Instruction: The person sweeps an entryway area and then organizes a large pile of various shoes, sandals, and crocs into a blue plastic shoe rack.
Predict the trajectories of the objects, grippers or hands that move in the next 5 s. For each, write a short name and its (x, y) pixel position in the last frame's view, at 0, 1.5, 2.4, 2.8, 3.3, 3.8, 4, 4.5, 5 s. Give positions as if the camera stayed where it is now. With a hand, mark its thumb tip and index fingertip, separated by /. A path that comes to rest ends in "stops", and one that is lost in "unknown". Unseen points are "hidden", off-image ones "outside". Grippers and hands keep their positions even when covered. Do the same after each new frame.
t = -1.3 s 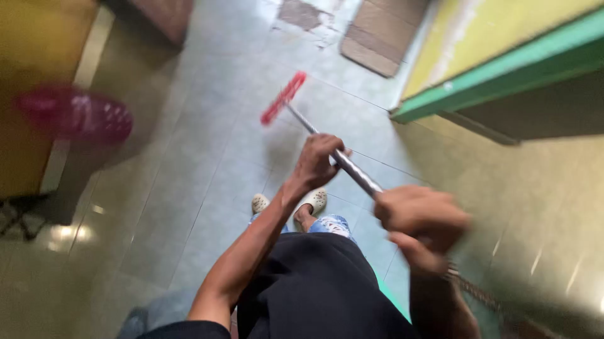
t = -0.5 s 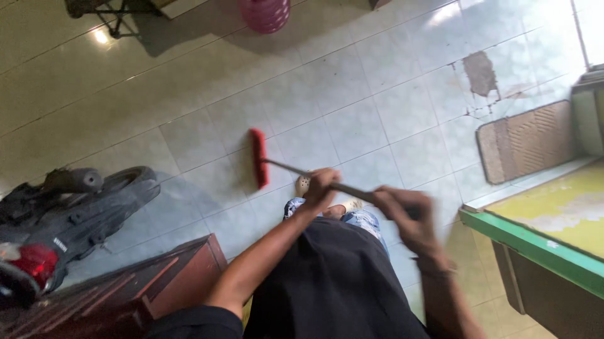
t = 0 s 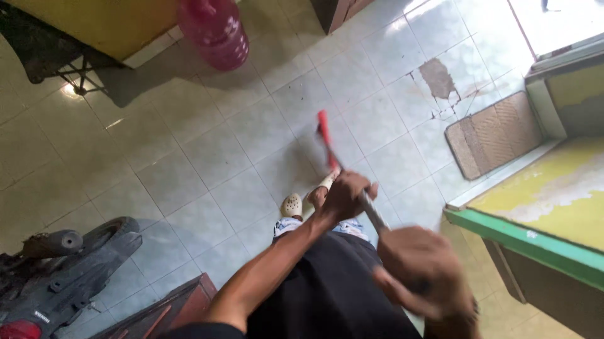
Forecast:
red broom with metal handle: (337, 162) (232, 96) (284, 29) (386, 7) outside outside outside outside outside
left hand: (377, 188)/(362, 195) (274, 122)/(268, 132) (321, 84)/(314, 84) (398, 64)/(396, 65) (407, 16)/(398, 20) outside/(420, 0) outside (452, 43)/(436, 39) (417, 41)/(420, 36)
right hand: (373, 267)/(407, 277) (290, 100)/(312, 114) (372, 21)/(375, 27) outside/(480, 12) outside outside outside outside outside

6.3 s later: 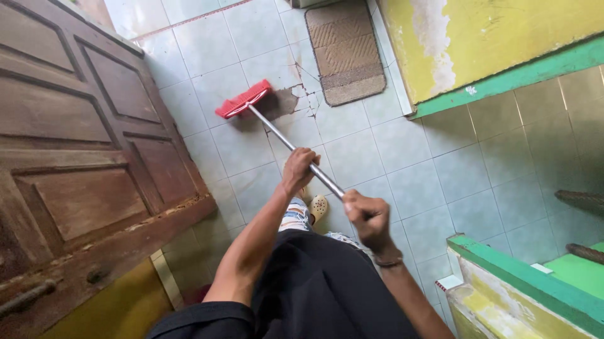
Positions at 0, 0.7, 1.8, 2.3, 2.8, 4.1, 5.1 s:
red broom with metal handle: (283, 139) (367, 59) (338, 4) (281, 3) outside outside outside
left hand: (319, 159)/(312, 163) (402, 92)/(389, 101) (406, 23)/(395, 41) (324, 41)/(321, 43) outside outside outside
right hand: (349, 205)/(363, 222) (370, 76)/(389, 91) outside (343, 13)/(365, 10) outside outside outside

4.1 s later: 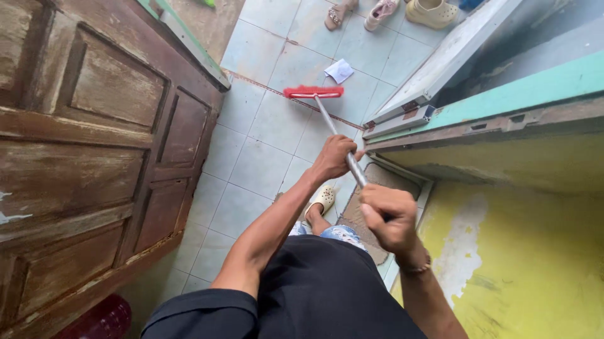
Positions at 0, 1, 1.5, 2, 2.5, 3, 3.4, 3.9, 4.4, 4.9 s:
red broom with metal handle: (331, 126) (148, 138) (180, 73) (170, 59) outside outside outside outside outside outside
white scrap of paper: (339, 71) (339, 71) (339, 71) (339, 71) (339, 71) (339, 71) (339, 71) outside outside outside
left hand: (362, 153)/(350, 156) (236, 144)/(224, 157) (233, 84)/(227, 93) (253, 77)/(247, 90) (269, 29)/(266, 41) outside/(353, 3) outside/(388, 10) outside outside outside
right hand: (364, 206)/(380, 218) (127, 86)/(178, 115) (147, 68)/(173, 81) outside/(194, 13) (228, 22)/(248, 18) outside outside outside outside outside

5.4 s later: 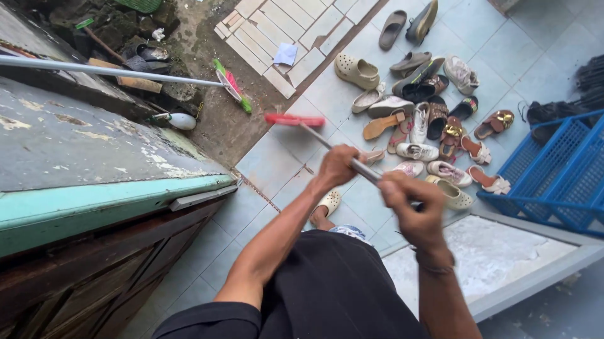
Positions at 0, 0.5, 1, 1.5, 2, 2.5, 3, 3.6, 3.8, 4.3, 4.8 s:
red broom with metal handle: (325, 143) (328, 119) (263, 33) (269, 38) outside outside outside outside outside outside outside
white scrap of paper: (285, 55) (285, 55) outside outside outside outside outside outside outside outside outside
left hand: (365, 156)/(353, 163) (362, 135)/(353, 144) (294, 74)/(290, 77) (325, 62)/(326, 63) (281, 30)/(273, 39) outside outside outside outside outside outside
right hand: (388, 184)/(387, 197) (352, 138)/(366, 148) (275, 89)/(286, 94) outside (250, 1)/(264, 3) outside outside outside outside outside outside

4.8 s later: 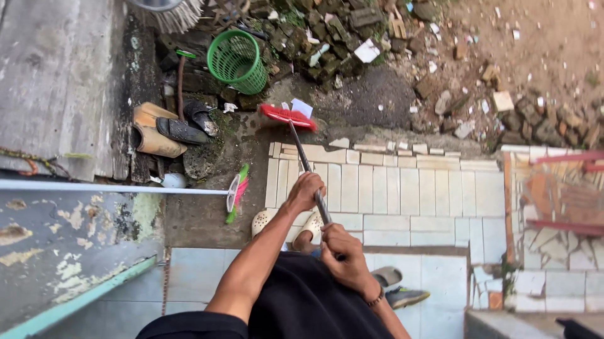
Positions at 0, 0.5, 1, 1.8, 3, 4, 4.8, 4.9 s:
red broom with metal handle: (303, 158) (252, 240) (126, 324) outside outside outside (19, 307) (19, 307)
left hand: (325, 189)/(320, 194) (305, 205)/(302, 211) (195, 255)/(196, 266) (74, 240)/(88, 247) (26, 222)/(39, 226) (20, 244)/outside outside outside
right hand: (321, 245)/(334, 253) (298, 221)/(326, 231) outside outside outside outside outside outside

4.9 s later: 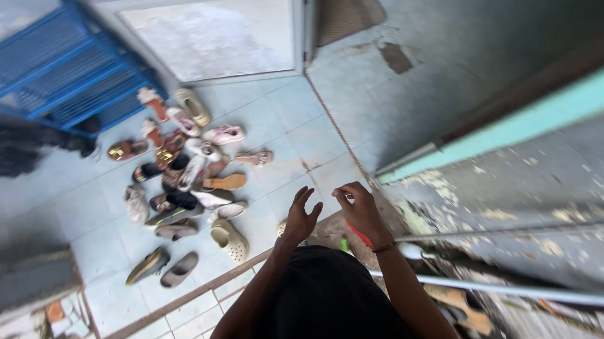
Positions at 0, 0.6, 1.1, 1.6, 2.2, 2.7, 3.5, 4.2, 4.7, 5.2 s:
left hand: (320, 204)/(311, 189) (230, 198)/(218, 187) (211, 212)/(196, 208) (153, 298)/(128, 305) outside outside outside outside outside outside
right hand: (335, 193)/(335, 192) (234, 192)/(232, 190) (210, 193)/(207, 192) (146, 248)/(141, 243) (118, 322)/(117, 313) (70, 326)/(67, 295) outside outside outside outside

